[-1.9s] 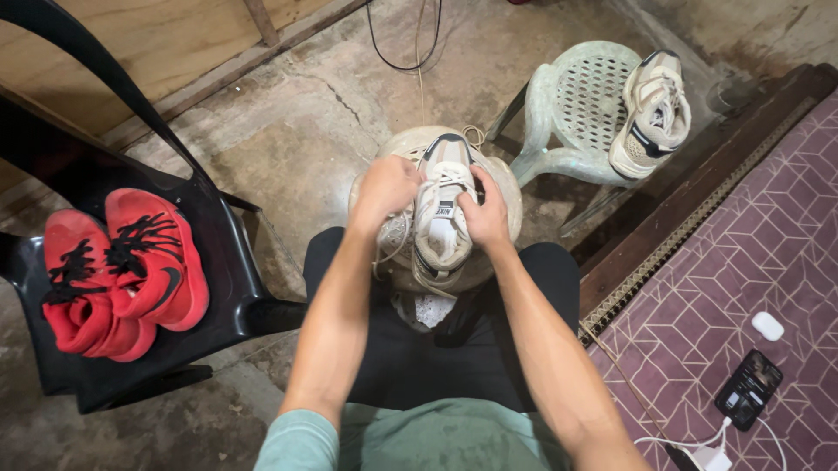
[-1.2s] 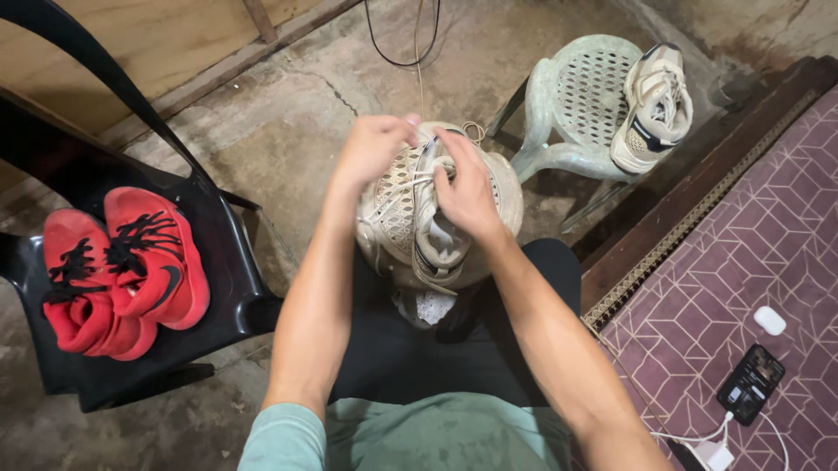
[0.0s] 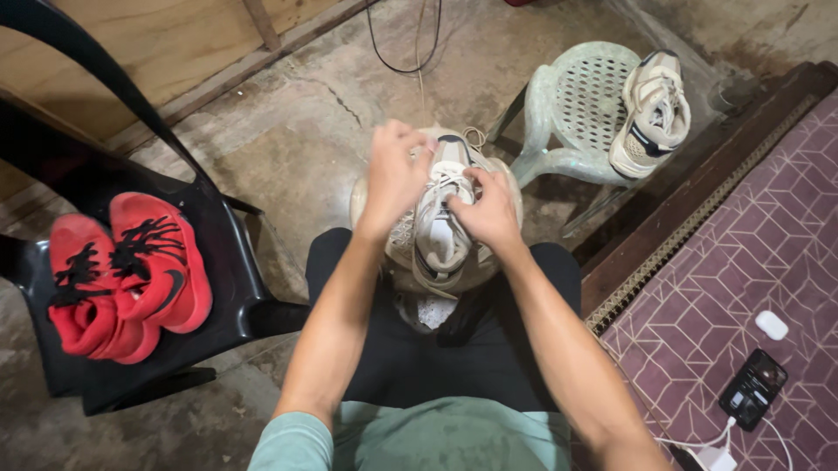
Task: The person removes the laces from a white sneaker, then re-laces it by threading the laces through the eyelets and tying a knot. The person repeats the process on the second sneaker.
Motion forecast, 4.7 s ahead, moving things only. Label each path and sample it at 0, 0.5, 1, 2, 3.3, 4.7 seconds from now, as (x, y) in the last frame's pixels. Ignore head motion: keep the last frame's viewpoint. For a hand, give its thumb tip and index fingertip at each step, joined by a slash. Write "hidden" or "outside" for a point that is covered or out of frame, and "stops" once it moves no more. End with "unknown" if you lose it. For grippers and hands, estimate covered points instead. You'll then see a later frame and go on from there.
white shoelace: (435, 181) (411, 174) (411, 174) (409, 179) (403, 181) (446, 183)
left hand: (428, 149)/(426, 143) (467, 178)/(470, 168) (472, 187)/(469, 179) (470, 202)/(465, 197) (468, 188)/(465, 184) (438, 158)/(423, 151)
right hand: (452, 200)/(468, 174) (481, 190)/(480, 179) (489, 195)/(481, 185) (490, 197)/(484, 186) (481, 187)/(476, 185) (474, 190)/(473, 185)

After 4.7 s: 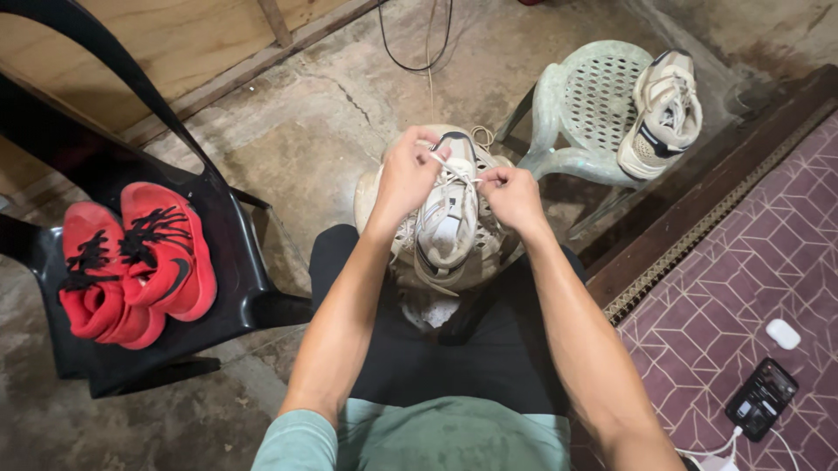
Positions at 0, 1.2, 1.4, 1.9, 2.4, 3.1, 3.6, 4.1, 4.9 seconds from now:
white sneaker with dark trim: (449, 207) (457, 202) (459, 203) (454, 206) (448, 215) (457, 203) (460, 197) (468, 182) (471, 181)
white shoelace: (454, 177) (473, 179) (474, 180) (474, 184) (465, 178) (471, 180) (464, 172) (465, 159) (467, 157)
left hand: (446, 152)/(432, 144) (445, 175)/(432, 169) (439, 173)/(430, 168) (429, 169)/(416, 150) (480, 180)/(482, 167) (462, 205)/(442, 183) (451, 193)/(439, 177) (453, 179)/(445, 168) (455, 178)/(453, 162)
right hand: (483, 185)/(482, 180) (509, 177)/(510, 162) (481, 183)/(482, 179) (500, 187)/(518, 161) (491, 138)/(486, 98) (472, 167)/(469, 166) (461, 174)/(460, 167) (470, 156)/(469, 152) (466, 158)/(468, 152)

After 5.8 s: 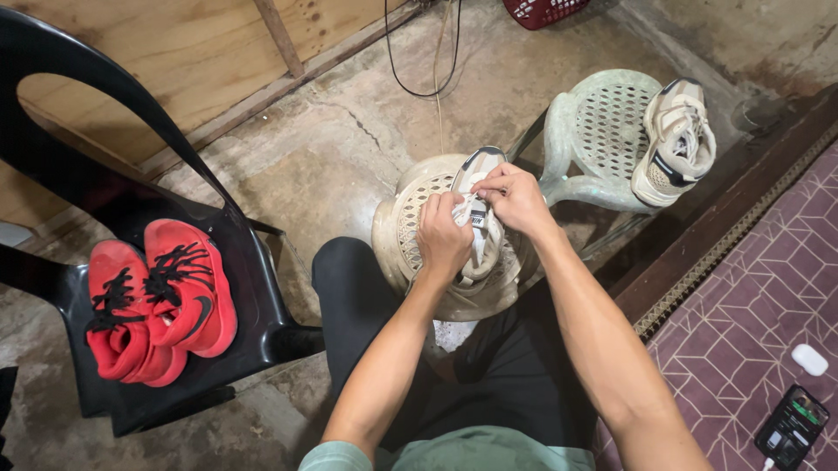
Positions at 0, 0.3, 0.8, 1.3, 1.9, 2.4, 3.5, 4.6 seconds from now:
left hand: (464, 215)/(461, 200) (464, 213)/(460, 200) (465, 213)/(459, 202) (476, 210)/(462, 206) (457, 199)/(453, 202) (389, 166)/(394, 163) (447, 212)/(440, 216) (443, 188)/(443, 198)
right hand: (481, 195)/(474, 188) (477, 199)/(472, 191) (472, 203)/(469, 192) (477, 203)/(471, 196) (476, 233)/(499, 185) (491, 228)/(505, 182) (500, 226)/(508, 196) (500, 225)/(510, 196)

